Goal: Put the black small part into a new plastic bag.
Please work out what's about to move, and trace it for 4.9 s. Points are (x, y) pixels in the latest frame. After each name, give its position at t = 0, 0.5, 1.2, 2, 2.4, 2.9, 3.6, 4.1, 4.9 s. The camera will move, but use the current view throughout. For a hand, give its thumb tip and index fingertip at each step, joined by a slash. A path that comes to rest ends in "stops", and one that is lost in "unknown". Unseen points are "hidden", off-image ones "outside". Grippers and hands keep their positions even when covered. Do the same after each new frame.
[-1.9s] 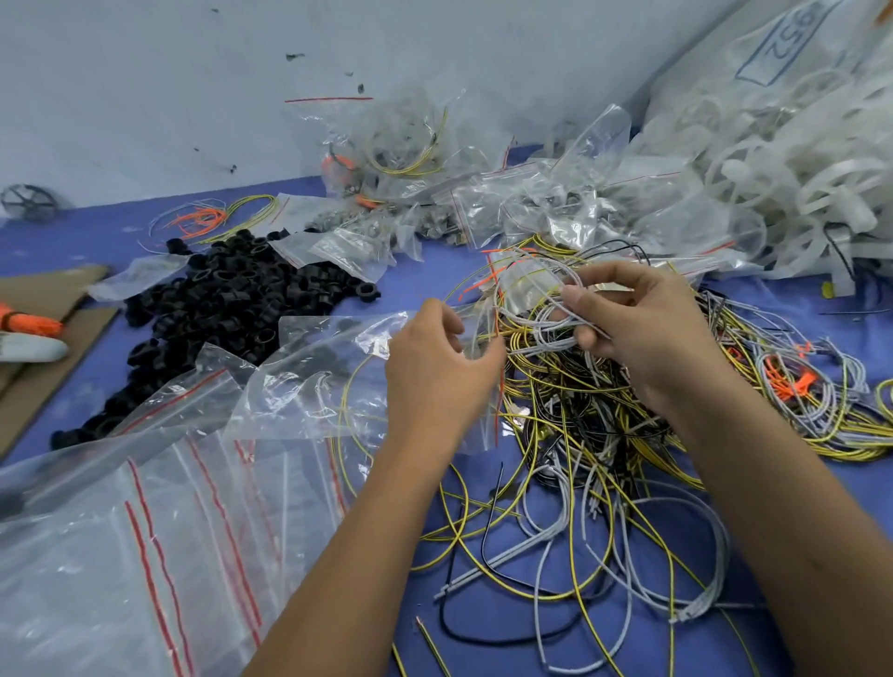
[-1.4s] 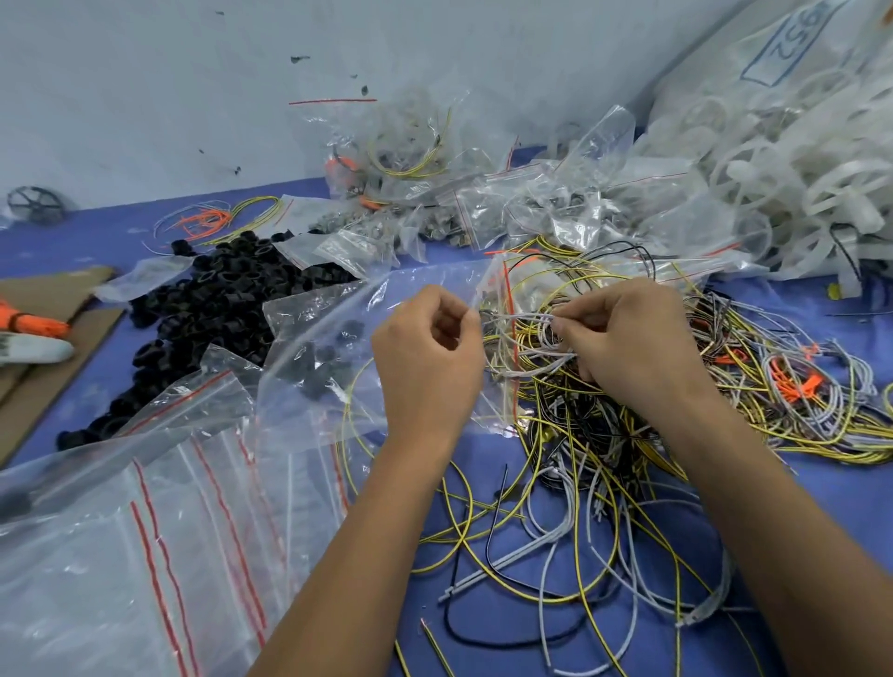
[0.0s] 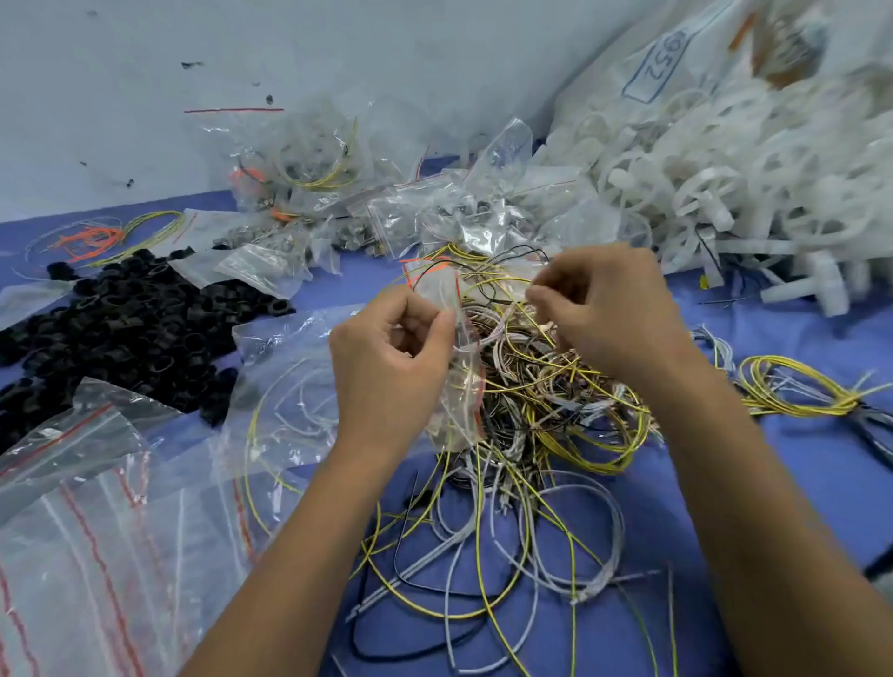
clear zip bag with red strip: (335, 384) (420, 374) (358, 371) (323, 387) (319, 390) (316, 382) (334, 364) (317, 384) (367, 340)
white wire coil: (310, 405) (397, 390) (306, 404) (302, 411) (302, 409) (295, 412) (291, 414) (292, 411) (344, 400)
orange coil: (670, 365) (675, 362) (560, 306) (448, 357) (446, 372) (436, 368) (450, 334) (430, 395) (392, 366)
gray wire coil: hidden hidden (570, 282) (458, 339) (433, 350) (494, 305) hidden hidden hidden
left hand: (447, 313)/(442, 336) (543, 307)/(534, 329) (407, 326)/(408, 345) (419, 319)/(418, 337) (428, 344)/(426, 340) (423, 347)/(421, 347) (407, 311)/(403, 332) (410, 302)/(403, 320) (328, 297)/(328, 313)
right hand: (527, 293)/(531, 303) (662, 386)/(658, 368) (559, 281)/(558, 290) (467, 302)/(472, 318) (442, 414)/(444, 354) (514, 278)/(537, 292) (456, 313)/(471, 327) (426, 354)/(421, 363) (395, 298)/(399, 301)

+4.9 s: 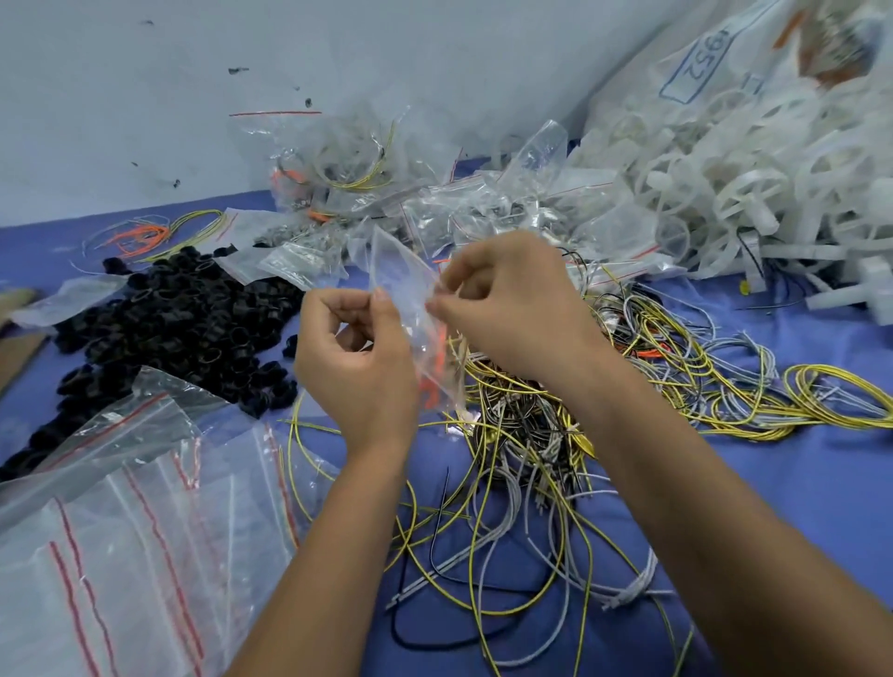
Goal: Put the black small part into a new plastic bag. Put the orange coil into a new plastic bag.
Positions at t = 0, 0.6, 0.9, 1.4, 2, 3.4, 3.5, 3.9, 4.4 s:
clear zip bag with red strip: (407, 335) (510, 355) (546, 362) (449, 378) (352, 385) (315, 415) (316, 410) (316, 398) (392, 382)
white wire coil: (386, 392) (422, 386) (444, 394) (375, 419) (300, 421) (317, 429) (323, 428) (317, 425) hidden
orange coil: (435, 360) (469, 389) (504, 392) (492, 425) (426, 409) (365, 425) (360, 427) (359, 423) (405, 427)
yellow coil: (834, 396) (834, 396) (826, 389) (726, 254) (478, 317) (447, 417) (444, 430) (428, 408) (410, 383)
left hand: (371, 293)/(371, 308) (582, 292)/(577, 304) (628, 319)/(624, 332) (498, 334)/(493, 346) (404, 340)/(401, 351) (436, 302)/(432, 320) (455, 308)/(450, 324) (469, 310)/(464, 319) (349, 312)/(355, 313)
right hand: (435, 295)/(440, 297) (745, 353)/(757, 351) (814, 435)/(831, 420) (726, 242)/(710, 239) (488, 273)/(494, 282) (450, 356)/(468, 377) (456, 354)/(462, 380) (432, 375)/(398, 347) (518, 289)/(501, 287)

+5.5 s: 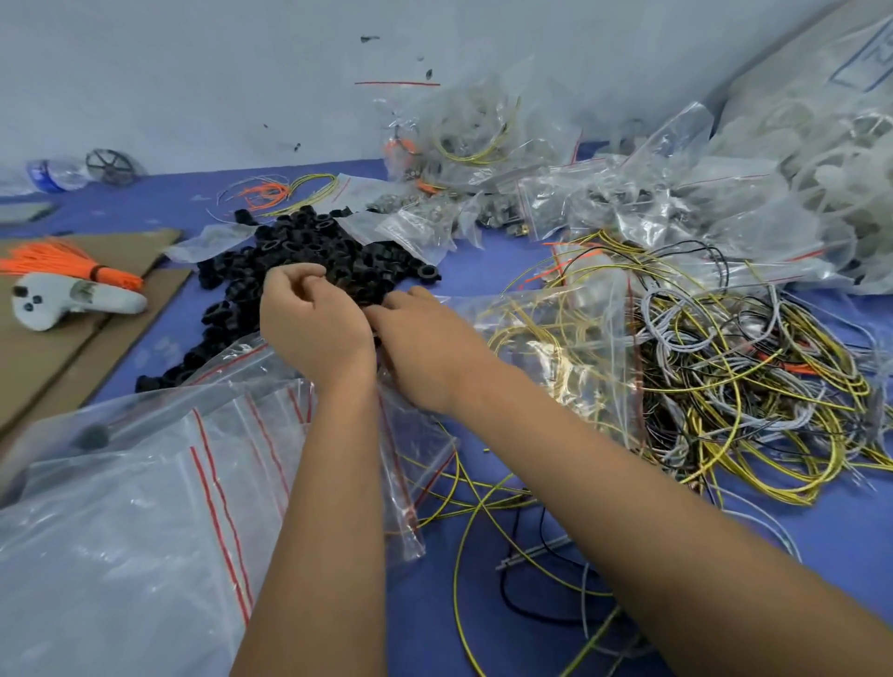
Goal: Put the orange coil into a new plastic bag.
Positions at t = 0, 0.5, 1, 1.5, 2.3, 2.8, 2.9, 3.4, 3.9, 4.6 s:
clear zip bag with red strip: (544, 356) (544, 356) (544, 356) (544, 356) (595, 374) (583, 370) (586, 371) (569, 378) (541, 369) (518, 353)
white wire coil: hidden hidden hidden hidden (451, 398) (446, 394) (446, 394) hidden hidden (431, 387)
orange coil: hidden hidden hidden hidden (552, 425) (548, 421) (550, 422) (534, 416) (533, 411) (533, 400)
yellow coil: (519, 349) (519, 349) (519, 349) (519, 349) (601, 396) (587, 388) (590, 393) (574, 391) (573, 401) hidden
small black cap: hidden hidden hidden (407, 308) (620, 333) (657, 279) (643, 284) (610, 286) hidden hidden
left hand: (307, 292)/(320, 272) (312, 297)/(321, 276) (306, 296)/(315, 274) (310, 291)/(320, 272) (612, 301)/(590, 335) (604, 301)/(580, 335) (626, 315)/(587, 334) (560, 309)/(566, 334) (570, 274)/(552, 283) (540, 295)/(533, 311)
right hand: (381, 344)/(373, 324) (390, 342)/(386, 340) (391, 357)/(399, 343) (427, 357)/(424, 350) (627, 342)/(618, 331) (655, 280)/(651, 283) (641, 282)/(635, 287) (612, 291)/(602, 290) (574, 343)/(579, 355) (625, 226)/(629, 224)

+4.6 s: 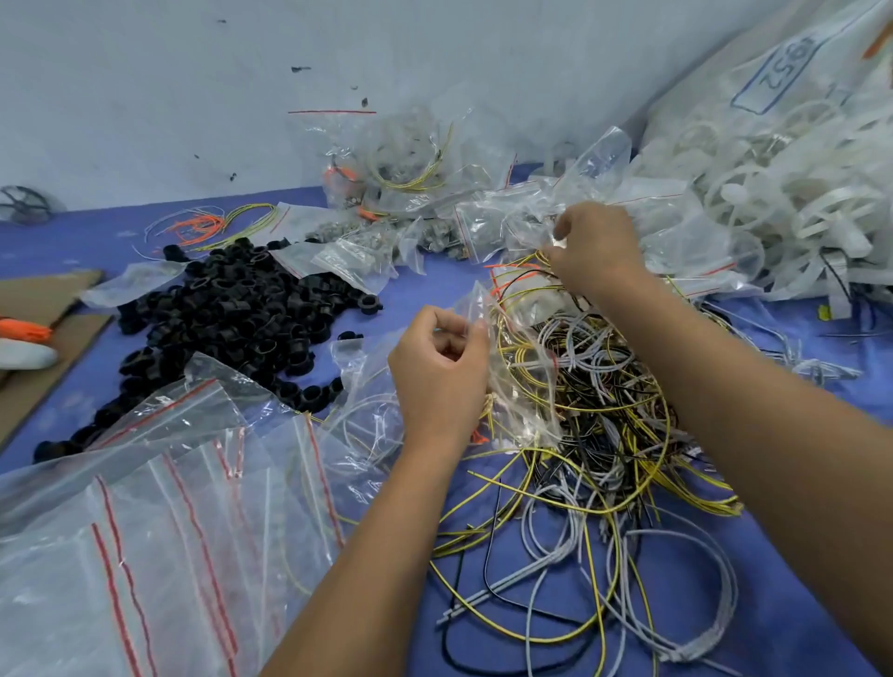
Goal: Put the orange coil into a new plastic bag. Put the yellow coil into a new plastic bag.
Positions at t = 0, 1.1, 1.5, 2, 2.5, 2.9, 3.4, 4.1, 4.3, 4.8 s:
clear zip bag with red strip: (453, 384) (457, 385) (457, 380) (427, 380) (407, 377) (448, 372) (475, 365) (462, 369) (434, 368) (444, 368)
white wire coil: (374, 422) (363, 425) (358, 426) (377, 417) (364, 416) (389, 412) (416, 407) (381, 416) (379, 417) (375, 421)
orange coil: (480, 426) (473, 427) (472, 425) (435, 407) (449, 398) (461, 391) (485, 406) (489, 416) (485, 414) hidden
yellow coil: hidden hidden (479, 399) (423, 392) (406, 399) (459, 399) (526, 382) stops
small packet of metal parts: hidden (555, 237) (516, 342) (490, 351) (459, 360) (430, 369) (460, 371) hidden hidden hidden
white plastic wheel: hidden hidden hidden hidden hidden outside outside (633, 282) (542, 343) (540, 335)
left hand: (475, 322)/(468, 339) (478, 321)/(476, 339) (468, 307)/(470, 316) (565, 333)/(566, 317) (527, 308)/(528, 309) (613, 272)/(609, 283) outside (508, 307)/(504, 309) (487, 282)/(483, 293) (501, 266)/(495, 290)
right hand: (556, 246)/(561, 244) (580, 209)/(573, 219) (522, 348)/(538, 327) (511, 359)/(497, 353) (515, 349)/(488, 355) (644, 297)/(629, 296) outside (594, 289)/(602, 258) (525, 357)/(523, 330) (546, 299)/(544, 308)

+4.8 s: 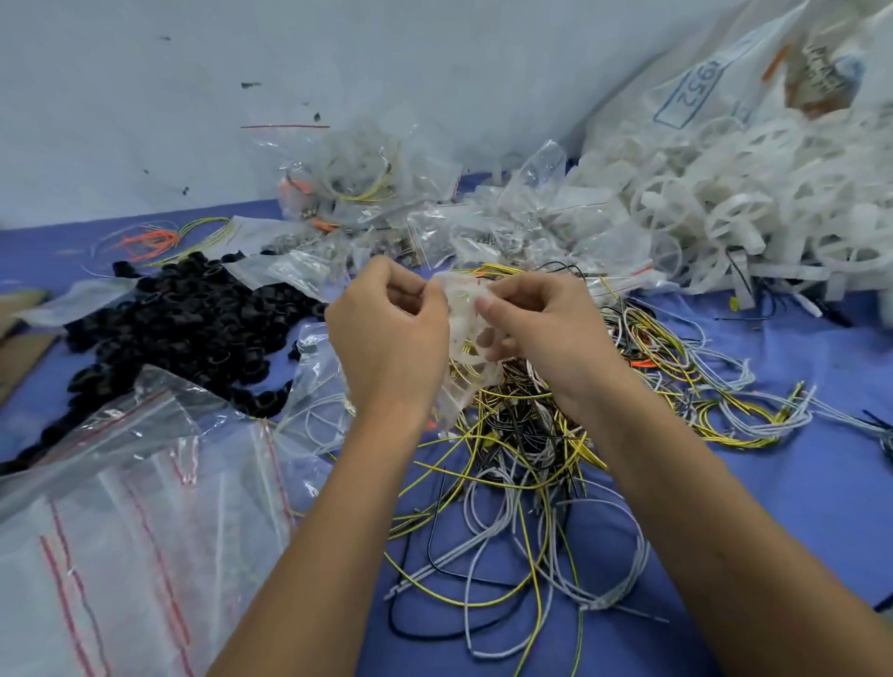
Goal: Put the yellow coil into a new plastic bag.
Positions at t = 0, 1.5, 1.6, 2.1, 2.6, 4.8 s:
clear zip bag with red strip: (391, 370) (396, 355) (396, 355) (396, 355) (396, 355) (448, 348)
white wire coil: (321, 422) (353, 420) (353, 420) hidden hidden hidden
orange coil: hidden (427, 386) (427, 386) (427, 386) (427, 386) (459, 400)
white plastic wheel: (467, 335) (351, 347) (351, 347) (351, 347) (351, 347) (350, 361)
white plastic part: hidden hidden hidden outside (794, 304) (490, 335)
left hand: (435, 274)/(429, 296) (738, 300)/(722, 309) (789, 321)/(777, 326) (886, 371)/(880, 376) (758, 294)/(756, 305) (464, 219)/(463, 266)
right hand: (479, 302)/(479, 311) (748, 309)/(733, 303) (854, 308)/(856, 301) outside (768, 310)/(793, 304) (472, 333)/(456, 336)

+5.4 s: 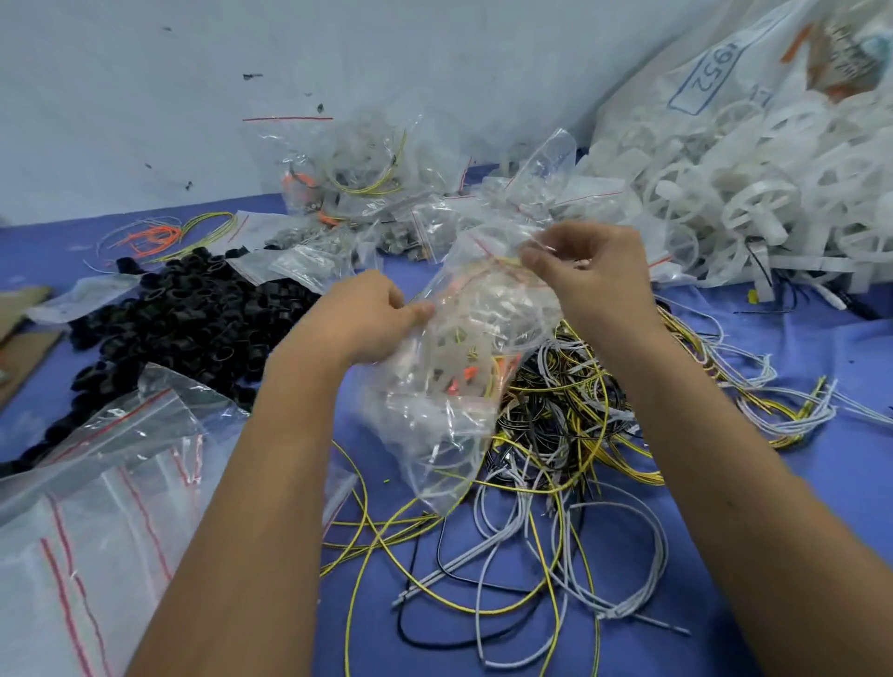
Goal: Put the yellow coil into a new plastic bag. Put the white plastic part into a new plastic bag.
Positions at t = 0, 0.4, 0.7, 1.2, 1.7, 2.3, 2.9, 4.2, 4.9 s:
clear zip bag with red strip: (453, 363) (443, 350) (449, 375) (463, 394) (458, 397) (451, 394) (449, 404) (449, 400) (442, 399)
white wire coil: (446, 468) (479, 447) (491, 471) (502, 497) (502, 496) (502, 483) stops
orange coil: (481, 373) (484, 351) (492, 363) (507, 379) (498, 377) (479, 377) stops
yellow coil: hidden (470, 357) (478, 364) (494, 386) (487, 382) (468, 377) stops
small packet of metal parts: (419, 412) (449, 408) (468, 431) (482, 455) (475, 449) (467, 440) stops
white plastic wheel: (391, 402) (405, 406) (409, 427) (418, 450) (414, 449) (404, 454) stops
white plastic part: (453, 356) (442, 350) (454, 367) (462, 388) (457, 389) (441, 379) (444, 389) (442, 384) (432, 382)
left hand: (435, 299)/(398, 333) (389, 283)/(380, 321) (430, 321)/(427, 322) (377, 293)/(402, 301) (376, 302)/(359, 309) (452, 258)/(445, 247) (479, 285)/(470, 289) (433, 297)/(431, 294) (403, 292)/(402, 290)
right hand: (517, 249)/(524, 257) (490, 241)/(500, 240) (493, 280)/(505, 273) (506, 264)/(494, 290) (507, 273)/(511, 280) (502, 275)/(495, 273) (489, 283)/(484, 287) stops

